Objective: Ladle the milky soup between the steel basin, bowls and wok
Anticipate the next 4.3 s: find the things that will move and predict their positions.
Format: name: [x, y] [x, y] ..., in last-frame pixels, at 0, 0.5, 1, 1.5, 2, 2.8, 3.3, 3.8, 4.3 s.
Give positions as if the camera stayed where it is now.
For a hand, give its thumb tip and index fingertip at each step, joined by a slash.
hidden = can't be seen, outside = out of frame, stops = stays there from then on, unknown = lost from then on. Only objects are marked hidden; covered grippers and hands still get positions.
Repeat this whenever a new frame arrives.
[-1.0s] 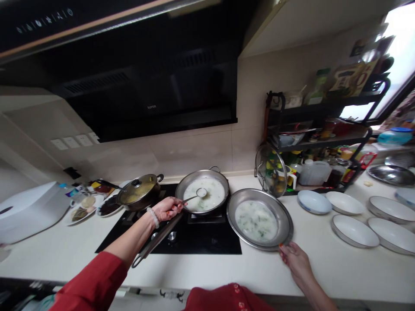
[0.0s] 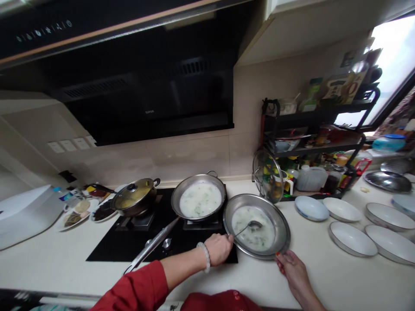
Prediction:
steel ladle: [247, 226] [196, 199] [198, 204] [197, 203] [219, 202] [237, 211] [192, 196] [199, 200] [197, 200]
left hand: [227, 252]/[232, 248] [194, 211]/[191, 212] [192, 211]/[187, 211] [188, 210]/[187, 209] [203, 211]/[205, 210] [223, 228]/[227, 228] [185, 208]/[188, 210] [193, 207]/[191, 207] [188, 206]/[188, 206]

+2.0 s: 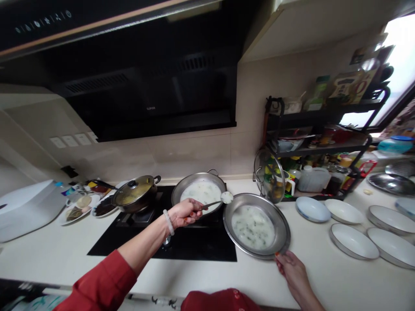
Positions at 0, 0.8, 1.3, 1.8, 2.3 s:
steel ladle: [219, 201] [238, 210] [192, 195] [199, 199] [197, 198]
left hand: [203, 210]/[205, 209] [223, 226]/[226, 227] [185, 206]/[188, 208] [193, 205]/[191, 205] [188, 204]/[188, 204]

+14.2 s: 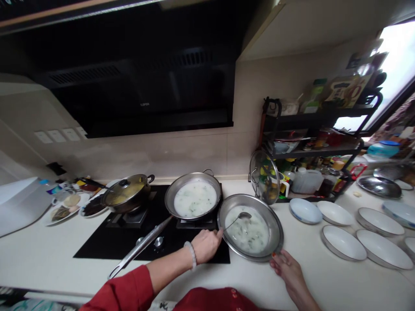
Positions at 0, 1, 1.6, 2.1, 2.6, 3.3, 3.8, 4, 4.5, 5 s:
steel ladle: [237, 219] [193, 204] [193, 201] [200, 197] [230, 217] [209, 196] [190, 208] [192, 206] [192, 204] [199, 200]
left hand: [217, 243]/[224, 234] [186, 211]/[183, 211] [183, 209]/[183, 209] [187, 205]/[188, 204] [216, 226]/[218, 227] [200, 210]/[200, 211] [182, 216]/[179, 217] [181, 214]/[180, 213] [182, 211]/[179, 212] [185, 209]/[184, 208]

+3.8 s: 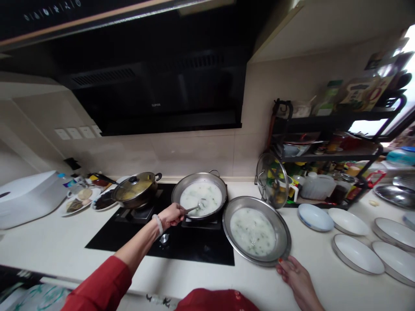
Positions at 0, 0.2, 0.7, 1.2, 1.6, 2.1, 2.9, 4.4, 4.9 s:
steel ladle: [196, 207] [199, 206] [198, 204] [205, 200] [230, 214] [241, 218] [203, 202] [233, 218] [243, 218]
left hand: [188, 214]/[186, 216] [187, 212]/[187, 212] [188, 210]/[185, 210] [191, 208]/[191, 207] [217, 220]/[216, 220] [228, 237]/[231, 237] [202, 207]/[200, 208] [219, 226]/[220, 226] [227, 244]/[232, 238]

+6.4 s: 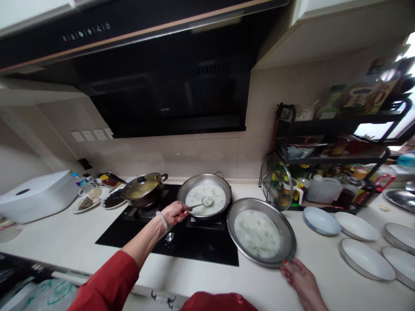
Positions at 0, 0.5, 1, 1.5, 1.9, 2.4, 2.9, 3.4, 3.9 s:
steel ladle: [201, 205] [206, 203] [235, 215] [250, 223] [217, 198] [202, 204] [201, 201] [203, 201] [219, 202]
left hand: [192, 209]/[190, 210] [194, 209]/[194, 209] [220, 221]/[221, 220] [232, 249]/[238, 240] [209, 209]/[208, 212] [201, 208]/[198, 208] [194, 207]/[192, 206] [195, 206]/[193, 206] [205, 209]/[205, 208]

